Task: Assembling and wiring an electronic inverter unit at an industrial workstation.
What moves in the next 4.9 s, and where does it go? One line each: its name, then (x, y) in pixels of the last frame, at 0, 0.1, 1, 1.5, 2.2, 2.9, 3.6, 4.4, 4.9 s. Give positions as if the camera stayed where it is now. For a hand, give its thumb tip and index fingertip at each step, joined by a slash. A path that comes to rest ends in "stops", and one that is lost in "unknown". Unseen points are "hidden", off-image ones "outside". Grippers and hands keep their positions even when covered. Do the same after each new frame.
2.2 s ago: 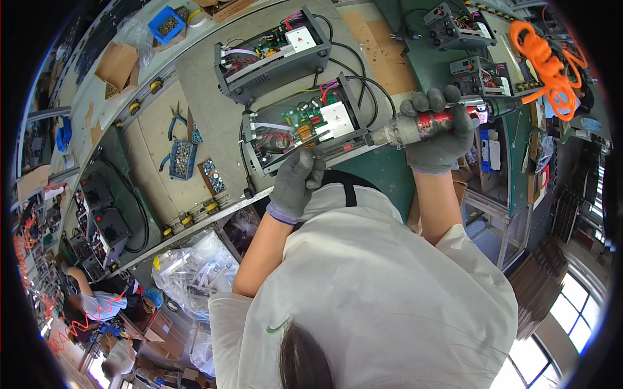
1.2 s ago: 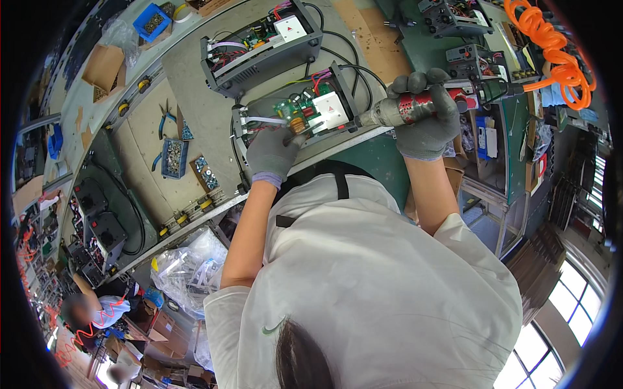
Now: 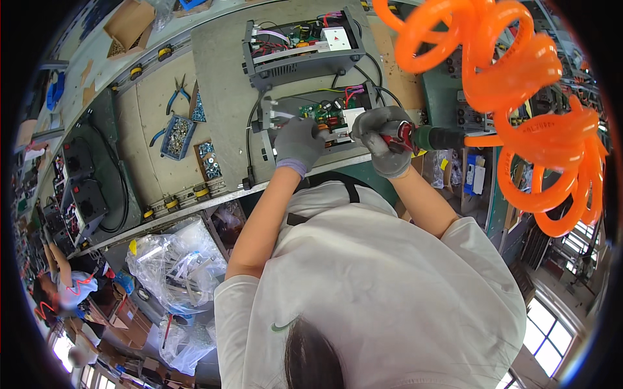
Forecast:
red pneumatic screwdriver: (394, 134) (395, 130) (409, 131) (413, 138) (417, 132) (405, 132) (399, 135) (388, 76) (396, 54)
left hand: (323, 131)/(313, 129) (321, 124)/(313, 123) (311, 131)/(321, 132) (312, 132)/(319, 140) (315, 133)/(328, 138) (324, 144)/(325, 133) (310, 126)/(320, 125) (292, 107)/(306, 118) (303, 96)/(312, 103)
right hand: (361, 136)/(368, 127) (362, 134)/(369, 124) (411, 129)/(416, 101) (419, 137)/(425, 109) (423, 128)/(426, 106) (381, 132)/(387, 117) (365, 136)/(370, 124) (402, 76)/(395, 40) (412, 47)/(404, 21)

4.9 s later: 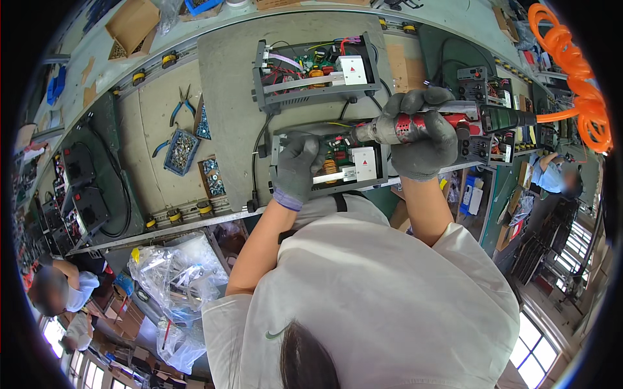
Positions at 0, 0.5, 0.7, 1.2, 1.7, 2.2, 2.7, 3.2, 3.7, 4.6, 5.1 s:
red pneumatic screwdriver: (419, 126) (406, 64) (398, 61) (388, 45) (385, 44) (388, 93) (385, 100) (410, 60) (396, 52) stops
left hand: (314, 137)/(322, 142) (311, 142)/(319, 135) (323, 152)/(325, 143) (314, 134)/(323, 135) (308, 135)/(314, 131) (275, 124)/(289, 124) (284, 123)/(299, 123) (225, 126)/(238, 115) (194, 129)/(197, 125) (205, 133)/(198, 130) (201, 128)/(192, 123)
right hand: (437, 121)/(435, 90) (398, 49)/(405, 37) (389, 51)/(391, 33) (359, 42)/(364, 39) (356, 48)/(361, 31) (404, 86)/(389, 53) (406, 94)/(395, 61) (407, 47)/(402, 32) (371, 44)/(379, 37) (376, 54)/(383, 47) (375, 49)/(379, 41)

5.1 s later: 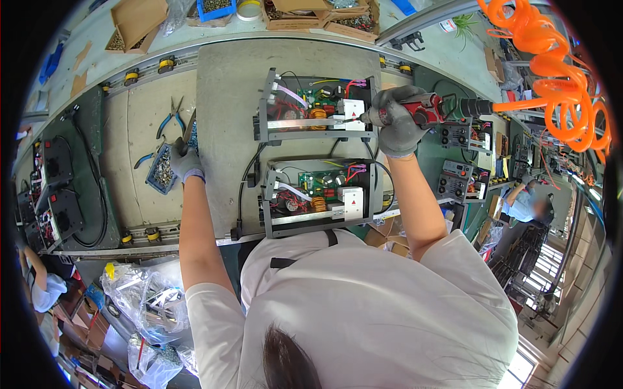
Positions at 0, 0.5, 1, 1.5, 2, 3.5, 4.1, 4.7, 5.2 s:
red pneumatic screwdriver: (409, 112) (405, 108) (393, 197) (354, 241) (353, 212) (350, 200) (348, 120) (348, 125) (342, 121)
left hand: (188, 145)/(179, 138) (178, 143)/(170, 140) (372, 229)/(344, 165) (340, 245)/(343, 231) (295, 243)/(251, 199) (298, 241)/(251, 192) (294, 159)/(245, 111) (293, 157)/(245, 112) (296, 152)/(247, 108)
right hand: (388, 102)/(393, 94) (390, 98)/(398, 86) (409, 208)/(394, 176) (361, 260)/(347, 243) (363, 224)/(362, 205) (368, 207)/(361, 188) (360, 121)/(355, 106) (367, 130)/(351, 108) (358, 126)/(343, 110)

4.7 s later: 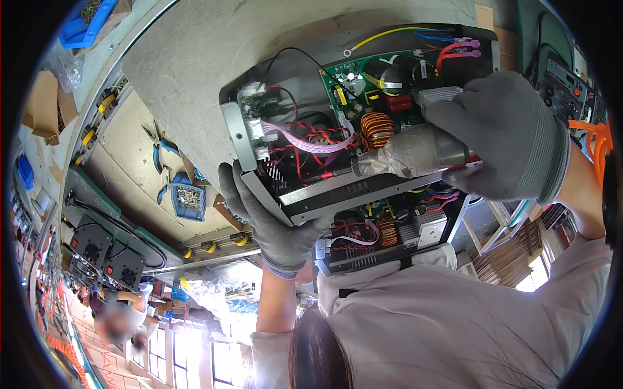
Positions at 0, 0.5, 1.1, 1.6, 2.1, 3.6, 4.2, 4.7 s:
red pneumatic screwdriver: (438, 150) (427, 147) (532, 163) (505, 225) (481, 247) hidden hidden hidden
open gray inverter unit: (387, 229) (387, 229) (387, 229) (445, 208) (524, 170) (564, 153) stops
open gray inverter unit: (355, 117) (355, 117) (355, 117) (463, 87) (548, 96) (583, 118) stops
gray conveyor pallet: (190, 107) (190, 107) (190, 107) (297, 158) (456, 139) (552, 184) stops
dark green conveyor pallet: (117, 233) (117, 233) (117, 233) (117, 233) (117, 233) (117, 233) (122, 232) (143, 226)
open dark inverter unit: (124, 269) (124, 269) (124, 269) (124, 269) (124, 269) (124, 269) (122, 261) (141, 258)
left hand: (342, 208)/(235, 166) (345, 204)/(235, 164) (275, 209)/(233, 209) (318, 194)/(298, 188) (430, 173)/(413, 152) (209, 251)/(193, 250) (171, 220)/(164, 224) (233, 209)/(203, 214)
right hand: (471, 161)/(446, 115) (457, 160)/(431, 121) (522, 200)/(530, 157) (500, 224)/(501, 218) (477, 242)/(479, 234) (416, 188)/(430, 179) (369, 218)/(382, 204) (336, 224)/(343, 208)

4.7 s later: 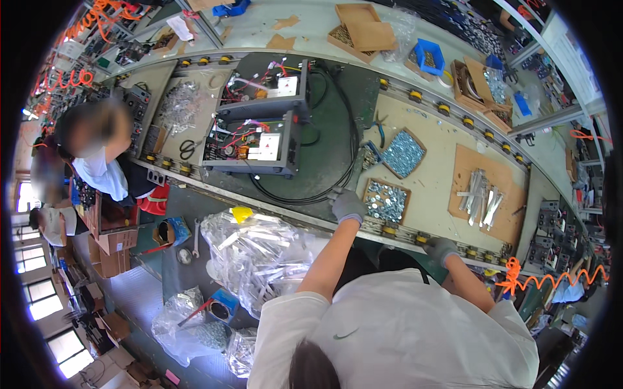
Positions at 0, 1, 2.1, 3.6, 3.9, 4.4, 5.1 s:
dark green conveyor pallet: (297, 136) (450, 185) (468, 192) stops
open dark inverter unit: (253, 145) (447, 206) (463, 210) stops
open dark inverter unit: (266, 88) (461, 152) (471, 163) stops
white ribbon cable: hidden (450, 194) (464, 180) (468, 197) (461, 195) (448, 191) (449, 191)
left hand: (358, 201)/(331, 186) (442, 212)/(437, 199) (440, 190)/(440, 165) (437, 198)/(434, 184) (430, 193)/(438, 168) (422, 189)/(422, 181) (424, 190)/(425, 182)
right hand: (425, 247)/(428, 243) (463, 252)/(467, 238) (448, 218)/(438, 213) (440, 211)/(440, 207) (445, 209)/(445, 204) (434, 202)/(430, 195) (432, 202)/(430, 198)

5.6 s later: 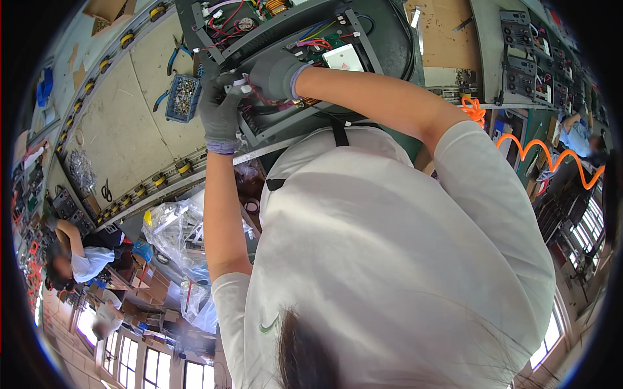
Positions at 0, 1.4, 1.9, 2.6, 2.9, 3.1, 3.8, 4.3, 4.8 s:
white ribbon cable: (238, 83) (254, 83) (255, 72) (255, 110) stops
left hand: (238, 90)/(234, 77) (242, 88)/(232, 81) (242, 97)/(240, 96) (267, 115)/(260, 103) (250, 128)/(249, 117) (246, 125)/(245, 114) (243, 123)/(244, 114) (241, 125)/(234, 109) (239, 121)/(235, 107)
right hand: (265, 89)/(263, 83) (268, 121)/(266, 120) (265, 65)/(267, 49) (276, 49)/(275, 42) (268, 88)/(267, 83) (260, 88)/(263, 83) (268, 89)/(265, 86) (267, 88)/(264, 86) (273, 86)/(271, 84)

